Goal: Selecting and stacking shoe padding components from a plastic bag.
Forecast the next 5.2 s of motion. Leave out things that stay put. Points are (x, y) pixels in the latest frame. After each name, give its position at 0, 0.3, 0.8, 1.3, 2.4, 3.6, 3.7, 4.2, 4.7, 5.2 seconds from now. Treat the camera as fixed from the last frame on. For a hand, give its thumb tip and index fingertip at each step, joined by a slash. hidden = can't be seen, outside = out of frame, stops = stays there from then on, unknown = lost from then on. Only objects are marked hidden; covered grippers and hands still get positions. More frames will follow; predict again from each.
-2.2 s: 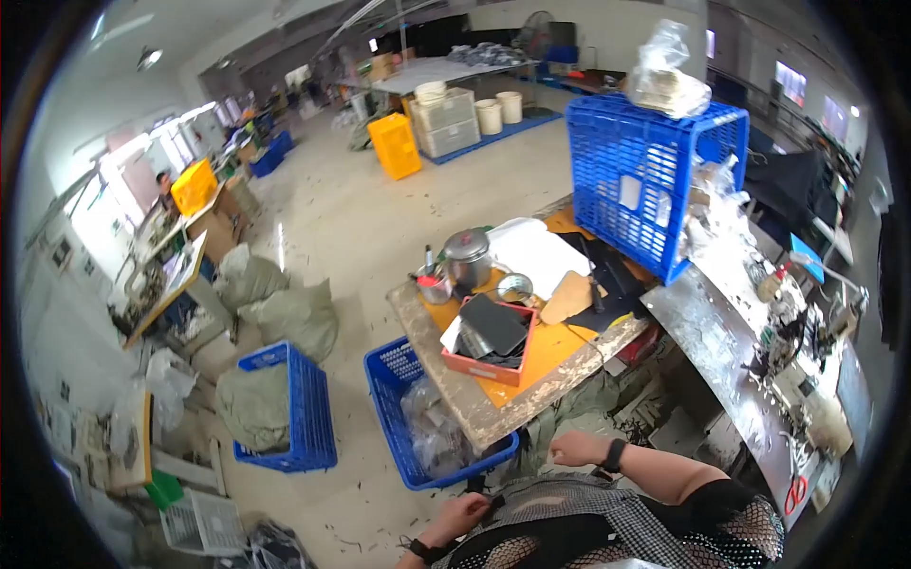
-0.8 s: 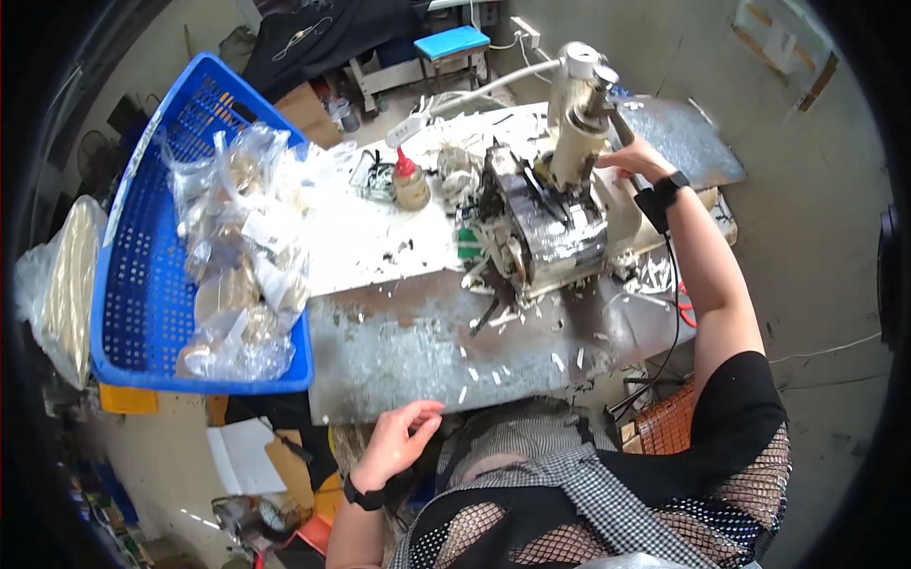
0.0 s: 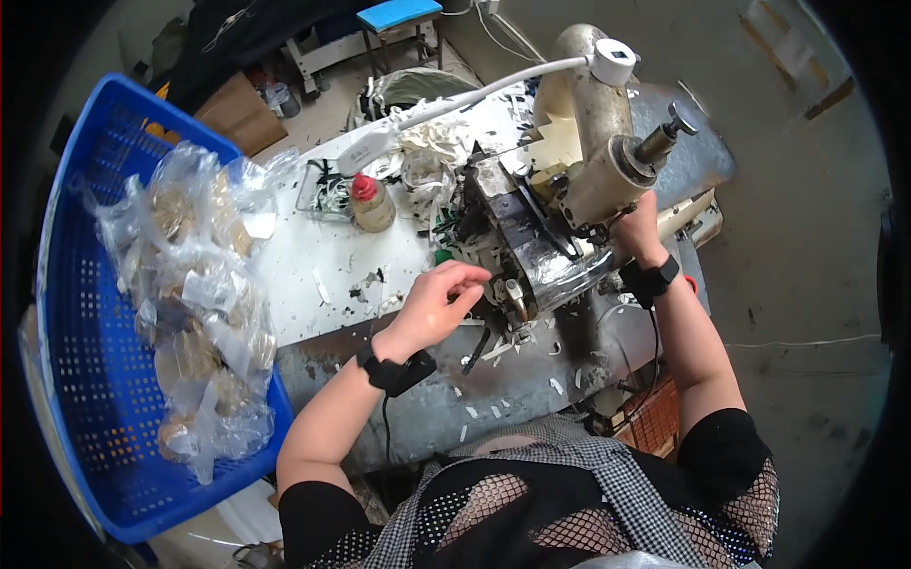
clump of white and black trimmings: hidden hidden (488, 311) (506, 318) (461, 278) (440, 140) (431, 137) (417, 100) hidden hidden
pile of white trimming strips: (427, 139) (427, 139) (427, 139) (427, 139) (427, 139) (437, 131) (427, 127) (389, 95) hidden hidden
bunch of loose white scrap strips: (633, 286) (633, 286) (633, 286) (633, 286) (633, 286) (633, 286) (633, 286) (633, 286) (633, 286) (620, 269)
left hand: (478, 291)/(484, 280) (491, 275)/(501, 256) (526, 283)/(531, 278) (535, 291)/(538, 285) (450, 300)/(455, 272) (442, 129)/(442, 123) (431, 129)/(437, 125) (437, 111)/(441, 104) (441, 149)/(443, 135) (418, 325)/(423, 297)
right hand: (602, 191)/(601, 171) (604, 195)/(606, 173) (607, 196)/(604, 182) (607, 188)/(607, 184) (609, 204)/(609, 189) (603, 200)/(609, 178) (600, 203)/(605, 176) (605, 195)/(609, 183) (614, 198)/(613, 186) (622, 285)/(636, 265)

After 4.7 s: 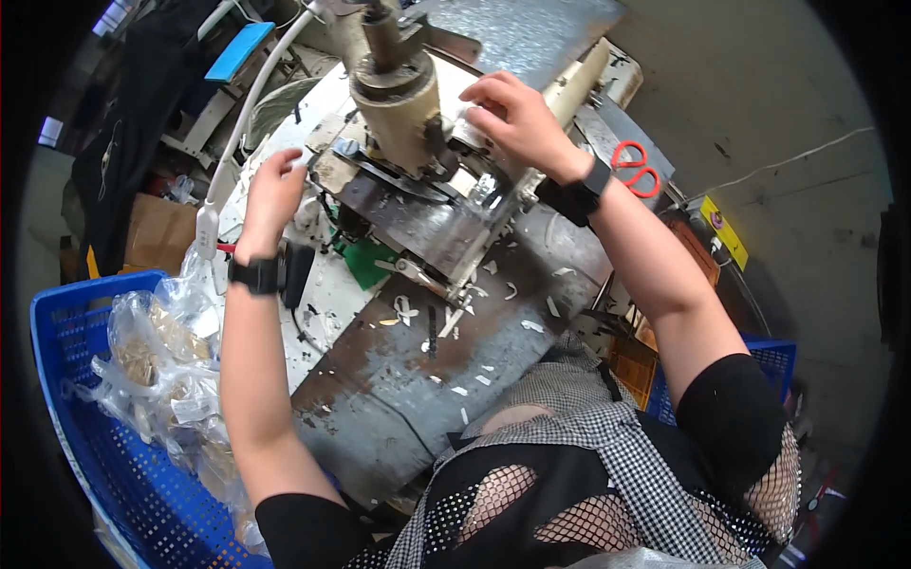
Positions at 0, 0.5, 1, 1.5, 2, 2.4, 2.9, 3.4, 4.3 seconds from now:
bunch of loose white scrap strips: (548, 192) (549, 174) (515, 278) (504, 275) (504, 275) (472, 319) (440, 362) (415, 338) (273, 394)
left hand: (297, 171)/(296, 155) (346, 352)/(339, 324) (354, 447)/(344, 421) (354, 502)/(339, 481) (361, 513)/(347, 494) (367, 500)/(352, 483) (383, 498)/(366, 482) (391, 517)/(375, 505) (394, 517)/(377, 507)
right hand: (480, 114)/(474, 102) (561, 189)/(567, 161) (539, 237)/(528, 213) (547, 223)/(541, 206) (552, 202)/(552, 170) (520, 303)/(513, 259) (464, 400)/(441, 327) (420, 367)/(373, 318) (282, 375)/(256, 383)

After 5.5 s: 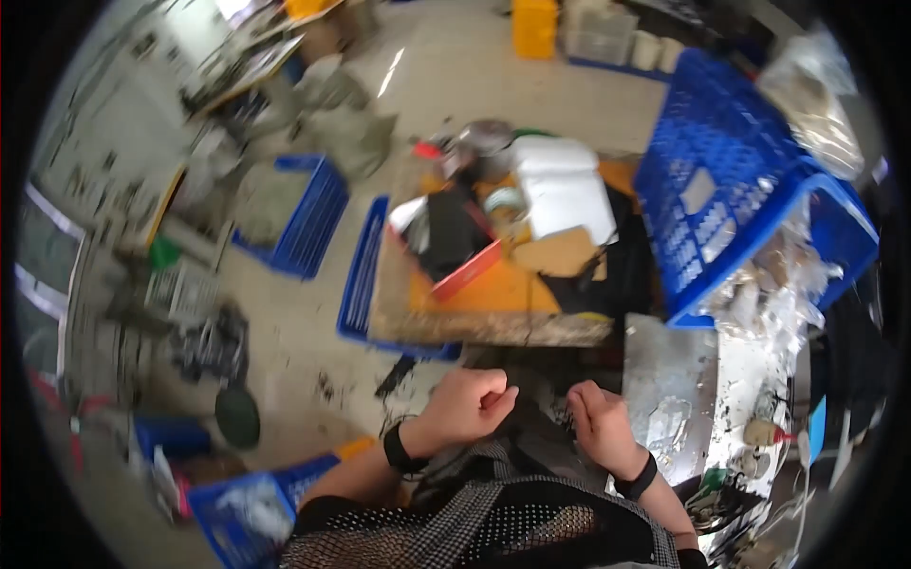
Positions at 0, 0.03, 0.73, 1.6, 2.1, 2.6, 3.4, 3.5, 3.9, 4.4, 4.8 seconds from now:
left hand: (516, 392)/(487, 403) (505, 401)/(475, 411) (257, 383)/(248, 397) (229, 192)/(225, 200) (310, 92)/(312, 94) (370, 31)/(371, 34) outside outside outside outside outside
right hand: (572, 398)/(574, 401) (559, 403)/(562, 403) (339, 382)/(340, 370) (298, 188)/(304, 183) (413, 103)/(418, 104) (482, 121)/(487, 126) (469, 29)/(472, 30) (467, 22)/(469, 23) outside (430, 4)/(431, 6) outside

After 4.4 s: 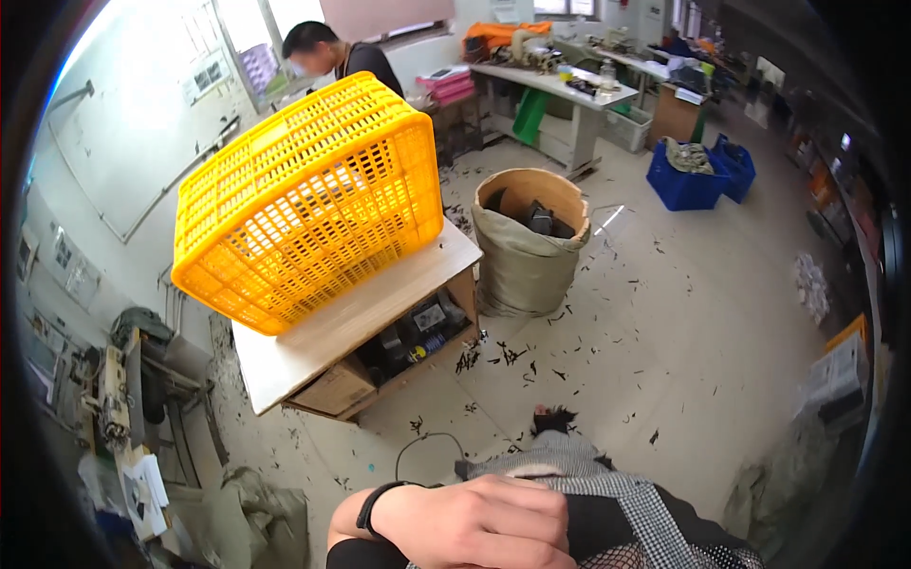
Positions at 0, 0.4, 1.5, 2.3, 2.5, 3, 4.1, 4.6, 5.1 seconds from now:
left hand: outside (524, 191)/(529, 181) (405, 117)/(378, 118) (400, 124)/(373, 134) (400, 124)/(373, 134) (400, 130)/(371, 132) (398, 127)/(372, 126) stops
right hand: (669, 477)/(668, 475) (594, 252)/(593, 255) (535, 256)/(538, 259) (522, 249)/(526, 253) (523, 249)/(527, 253) (529, 250)/(530, 253) (527, 255)/(530, 259) stops

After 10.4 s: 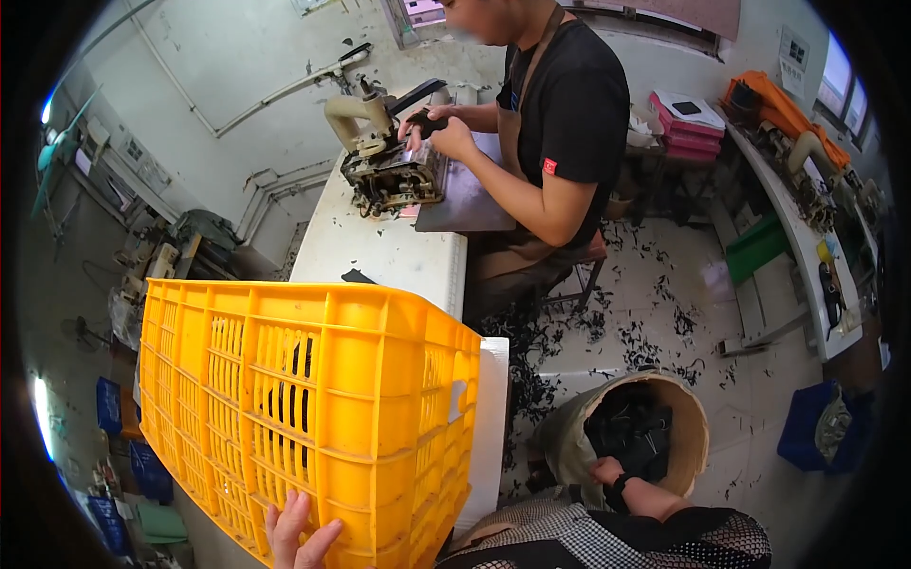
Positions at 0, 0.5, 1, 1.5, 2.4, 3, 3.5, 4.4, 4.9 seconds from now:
left hand: (368, 566)/(334, 521) (367, 563)/(331, 518) (365, 560)/(330, 515) (362, 562)/(329, 518) (376, 557)/(333, 510) outside/(296, 561) outside outside outside
right hand: (589, 471)/(590, 473) (589, 470)/(588, 473) (588, 472)/(588, 473) (588, 472)/(588, 473) (594, 468)/(594, 470) (592, 445)/(592, 441) (583, 461)/(586, 454) (477, 541)/(485, 533) (365, 535)/(371, 531)

